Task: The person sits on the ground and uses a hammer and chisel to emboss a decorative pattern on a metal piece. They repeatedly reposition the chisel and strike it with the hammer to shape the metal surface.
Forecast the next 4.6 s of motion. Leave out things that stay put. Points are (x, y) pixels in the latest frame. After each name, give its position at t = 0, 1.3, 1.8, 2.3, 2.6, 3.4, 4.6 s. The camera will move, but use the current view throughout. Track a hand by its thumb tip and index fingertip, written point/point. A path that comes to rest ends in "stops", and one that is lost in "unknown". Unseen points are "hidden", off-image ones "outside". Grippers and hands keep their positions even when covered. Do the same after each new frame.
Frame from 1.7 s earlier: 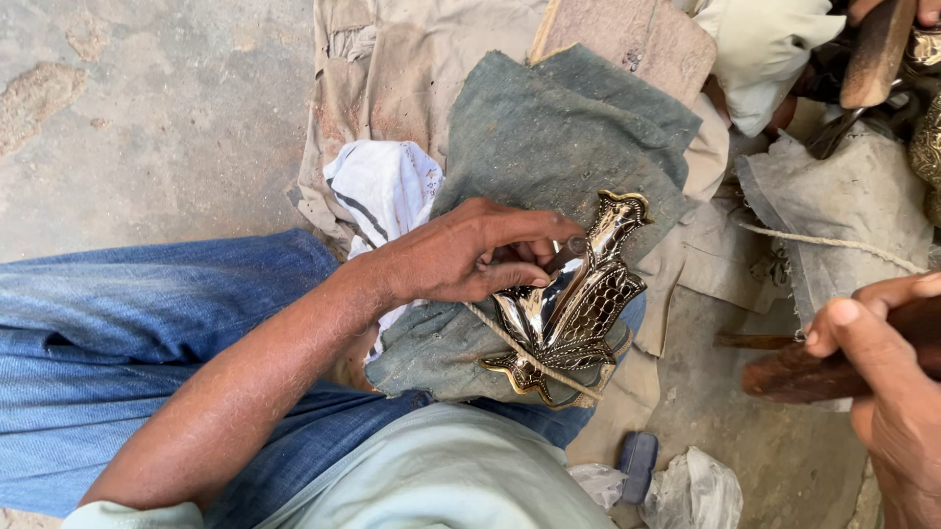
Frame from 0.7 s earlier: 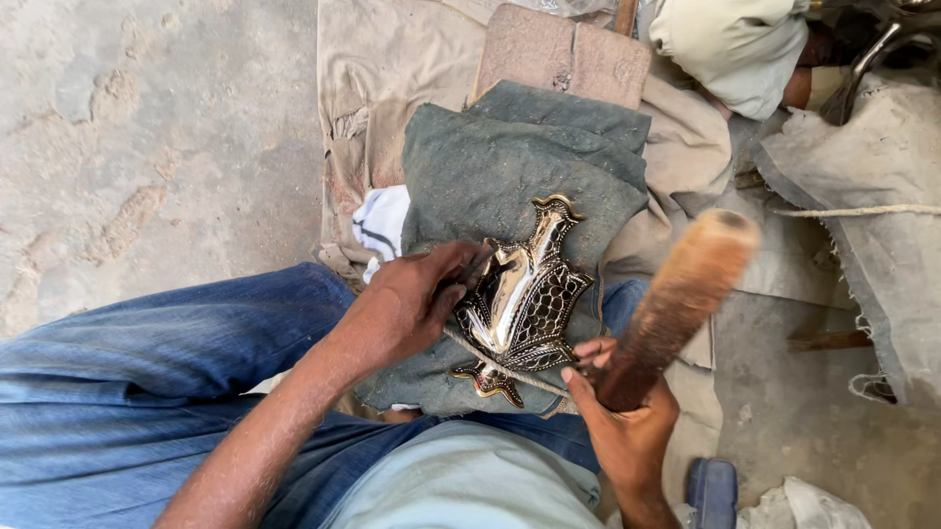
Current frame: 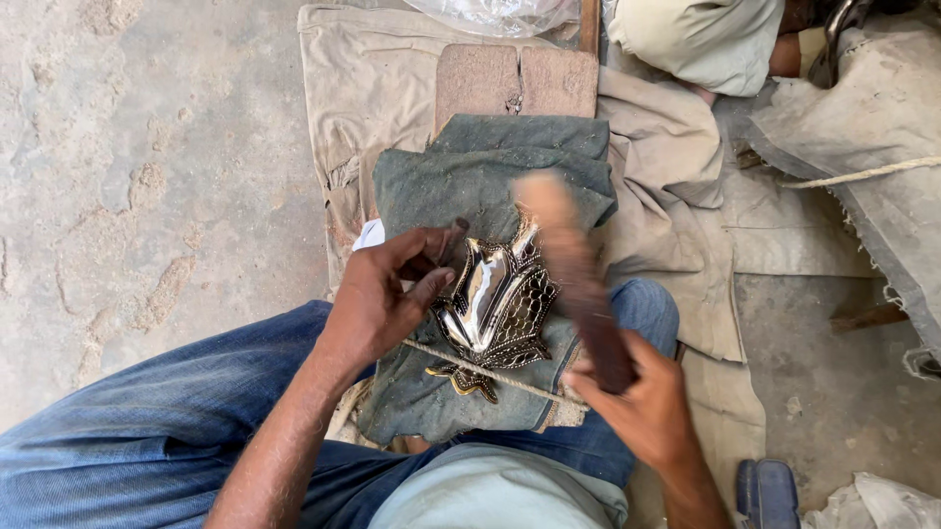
wooden mallet stick: (576, 282) (667, 46) (644, 4) (557, 106) (547, 103) (585, 78) (562, 163)
small metal chisel: (450, 247) (451, 188) (446, 191) (460, 190) (463, 194) (483, 199) (507, 429)
embossed brass piece: (497, 304) (497, 304) (497, 304) (497, 304) (497, 304) (497, 304) (472, 298)
left hand: (444, 280)/(449, 244) (470, 213)/(447, 181) (472, 214)/(446, 185) (480, 221)/(454, 188) (487, 221)/(462, 175) (501, 235)/(483, 186) (521, 431)/(532, 409)
right hand: (572, 378)/(588, 348) (646, 131)/(656, 85) (661, 90)/(612, 49) (679, 108)/(627, 66) (677, 116)/(632, 77) (699, 138)/(670, 101) (541, 291)/(542, 211)

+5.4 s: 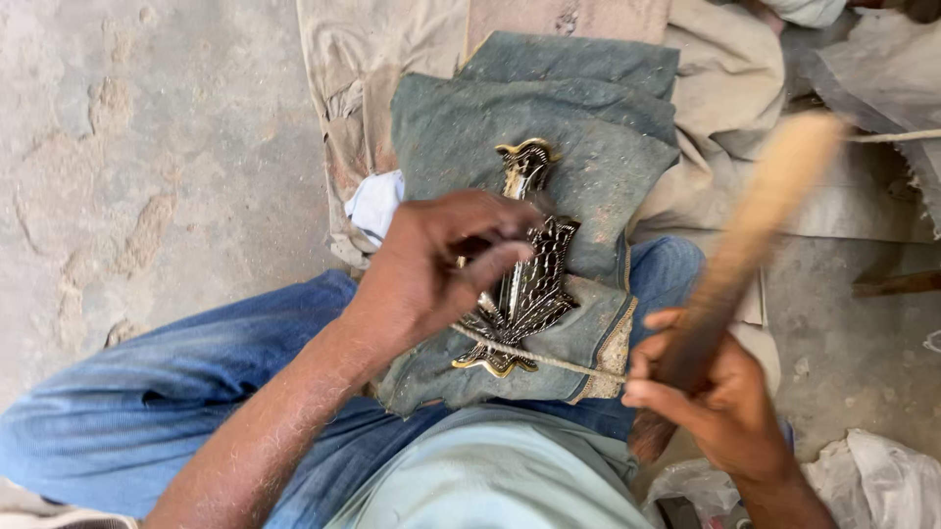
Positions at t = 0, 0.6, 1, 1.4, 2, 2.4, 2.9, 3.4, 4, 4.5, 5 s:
wooden mallet stick: (731, 279) (776, 89) (609, 39) (573, 110) (604, 142) (630, 160) (614, 107) (638, 112) (677, 94) (641, 182) (624, 137)
small metal chisel: (522, 223) (470, 197) (477, 197) (472, 189) (492, 190) (498, 193) (497, 200) (498, 200) (498, 203) (503, 207) (497, 215)
left hand: (526, 259)/(528, 237) (497, 215)/(460, 169) (500, 219)/(466, 174) (497, 214)/(464, 169) (510, 216)/(488, 180) (513, 219)/(491, 187) (514, 227)/(491, 178) (512, 234)/(488, 180) (510, 237)/(490, 182) (515, 239)/(495, 191) (511, 248)/(488, 203)
right hand: (643, 385)/(650, 325) (733, 224)/(782, 143) (734, 176)/(748, 110) (708, 177)/(714, 109) (716, 190)/(719, 133) (725, 196)/(742, 154) (726, 199)/(747, 154) (722, 218)/(710, 165) (706, 221)/(719, 166) (711, 224)/(708, 163) (712, 231)/(729, 182)

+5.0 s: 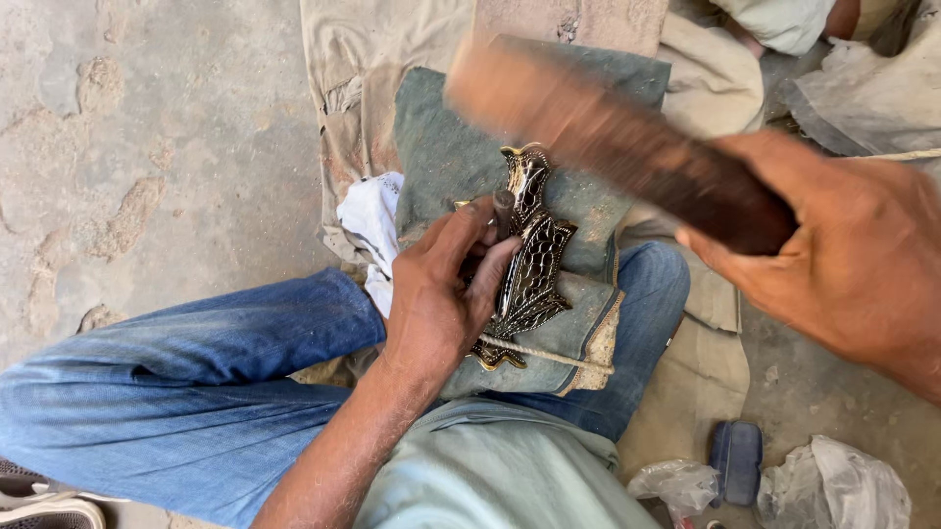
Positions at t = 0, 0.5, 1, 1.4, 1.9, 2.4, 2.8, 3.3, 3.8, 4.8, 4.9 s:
wooden mallet stick: (632, 147) (644, 148) (617, 197) (621, 208) (603, 172) (649, 131) (615, 155) (615, 225) (609, 212) (644, 242) (641, 195)
small metal chisel: (504, 215) (502, 217) (497, 220) (497, 229) (492, 231) (496, 232) (493, 235) (493, 252) (491, 248) (489, 262) (488, 255)
left hand: (516, 248)/(496, 202) (513, 253)/(492, 203) (511, 255)/(486, 207) (509, 261)/(487, 214) (506, 260)/(483, 214) (507, 265)/(486, 219) (505, 269)/(484, 227) (504, 276)/(489, 242) (502, 277)/(482, 239) (504, 283)/(488, 259) (499, 285)/(482, 245)
right hand: (709, 244)/(729, 198) (701, 254)/(713, 214) (684, 247)/(695, 189) (695, 258)/(692, 201) (690, 255)/(699, 199) (692, 248)/(706, 201) (682, 257)/(693, 196) (692, 273)/(691, 225) (688, 273)/(688, 217) (723, 276)/(712, 224) (707, 279)/(710, 209)

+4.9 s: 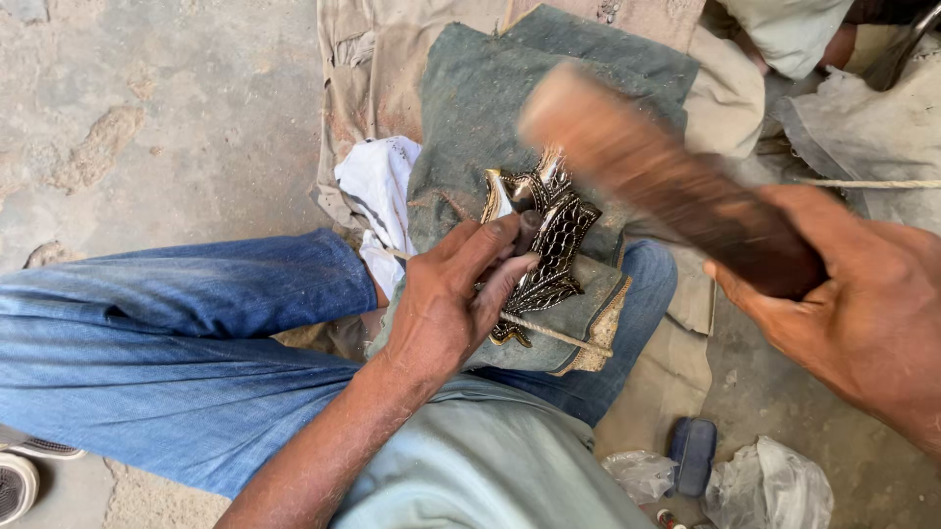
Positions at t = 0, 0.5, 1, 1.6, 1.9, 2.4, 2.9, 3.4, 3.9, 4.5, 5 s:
wooden mallet stick: (679, 191) (706, 191) (669, 257) (802, 239) (805, 398) (819, 309) (831, 114) (702, 95) (721, 95) (742, 65) (648, 164)
small metal chisel: (526, 232) (531, 237) (524, 256) (476, 283) (375, 222) (477, 201) (509, 164) (518, 177) (509, 180) (505, 180) (502, 186)
left hand: (534, 263)/(522, 221) (532, 269)/(529, 234) (532, 275)/(523, 246) (495, 289)/(478, 272) (404, 243)/(390, 222) (483, 234)/(480, 193) (510, 209)/(506, 159) (510, 221)/(515, 163) (507, 221)/(508, 170) stops
right hand: (733, 278)/(746, 212) (735, 279)/(740, 228) (740, 294)/(759, 266) (740, 319)/(772, 302) (634, 327)/(659, 325) (684, 307)/(709, 288) (714, 265)/(756, 203) (754, 195)/(768, 143) (754, 206)/(763, 148) (745, 187)/(753, 110) (743, 191)/(715, 114)

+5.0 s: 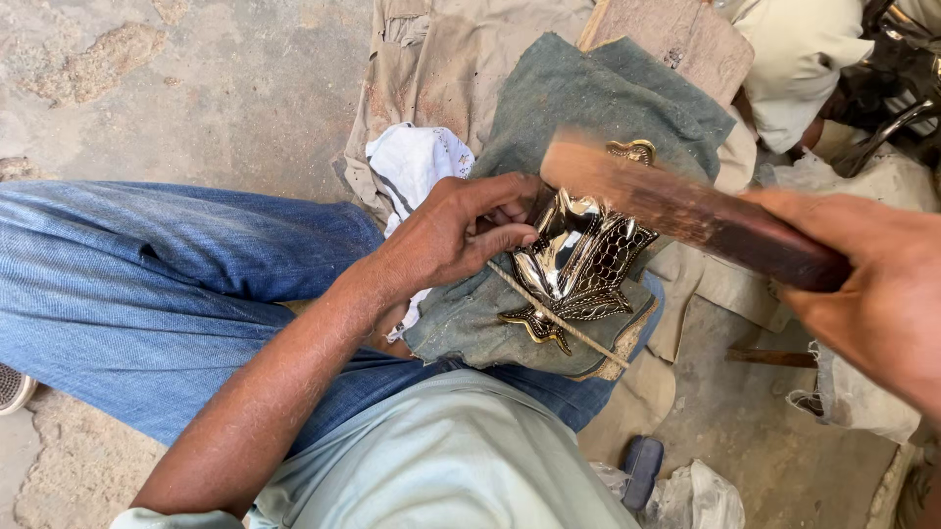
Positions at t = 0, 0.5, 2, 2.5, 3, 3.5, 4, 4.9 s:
wooden mallet stick: (698, 216) (678, 213) (767, 151) (678, 227) (678, 240) (625, 391) stops
small metal chisel: (541, 206) (526, 211) (549, 194) (540, 209) (517, 210) (467, 150) (508, 132) hidden
embossed brass piece: (578, 254) (578, 254) (578, 254) (578, 254) (578, 254) (578, 254) (594, 291) (590, 317)
grey-green cloth: (588, 118) (588, 118) (588, 118) (588, 118) (588, 118) (556, 152) (616, 155) (577, 178)
left hand: (534, 238)/(548, 190) (526, 239)/(534, 196) (545, 228)/(559, 182) (534, 236)/(549, 188) (514, 226)/(522, 191) (493, 184)/(488, 145) (548, 164)/(533, 110) (477, 368)/(558, 280)
right hand: (758, 255)/(753, 184) (762, 250)/(758, 170) (776, 251)/(774, 192) (757, 281)/(768, 212) (737, 296)/(761, 248) (624, 342)/(628, 321) (711, 222)/(705, 174) (525, 353)/(559, 323)

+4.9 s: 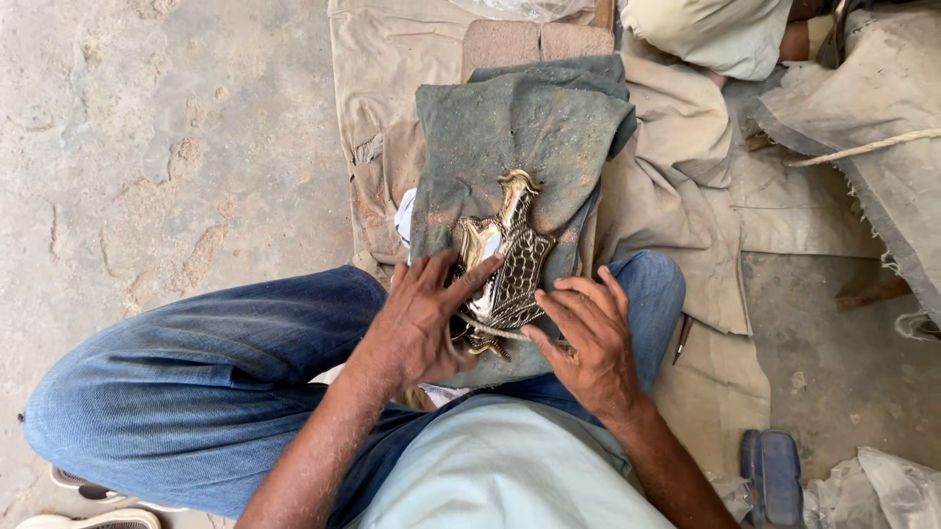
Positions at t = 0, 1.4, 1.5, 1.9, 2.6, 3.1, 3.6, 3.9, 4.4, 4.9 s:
wooden mallet stick: (658, 345) (658, 345) (658, 345) (680, 332) (760, 362) (862, 411) (771, 376) (821, 364) (718, 346) (859, 330)
small metal chisel: hidden hidden hidden (467, 256) (558, 306) (578, 328) (583, 326) (572, 315) (567, 316) (562, 311)
thin rope: (497, 331) (531, 261) (518, 236) stops
left hand: (475, 360)/(498, 255) (452, 278)/(461, 247) (456, 255)/(469, 230) (475, 282)/(483, 255) (538, 320)/(572, 292) (544, 329)/(590, 320) (542, 321)/(583, 314) (543, 320)/(582, 304) (541, 314)/(582, 304) (537, 323)/(573, 300)
right hand: (524, 336)/(537, 296) (615, 269)/(623, 253) (600, 276)/(605, 242) (581, 282)/(568, 280) (673, 416)/(696, 384) (739, 416)/(740, 404) (753, 406)/(774, 378) (749, 379)/(773, 375) (747, 370)/(762, 355) (750, 360)/(771, 353)

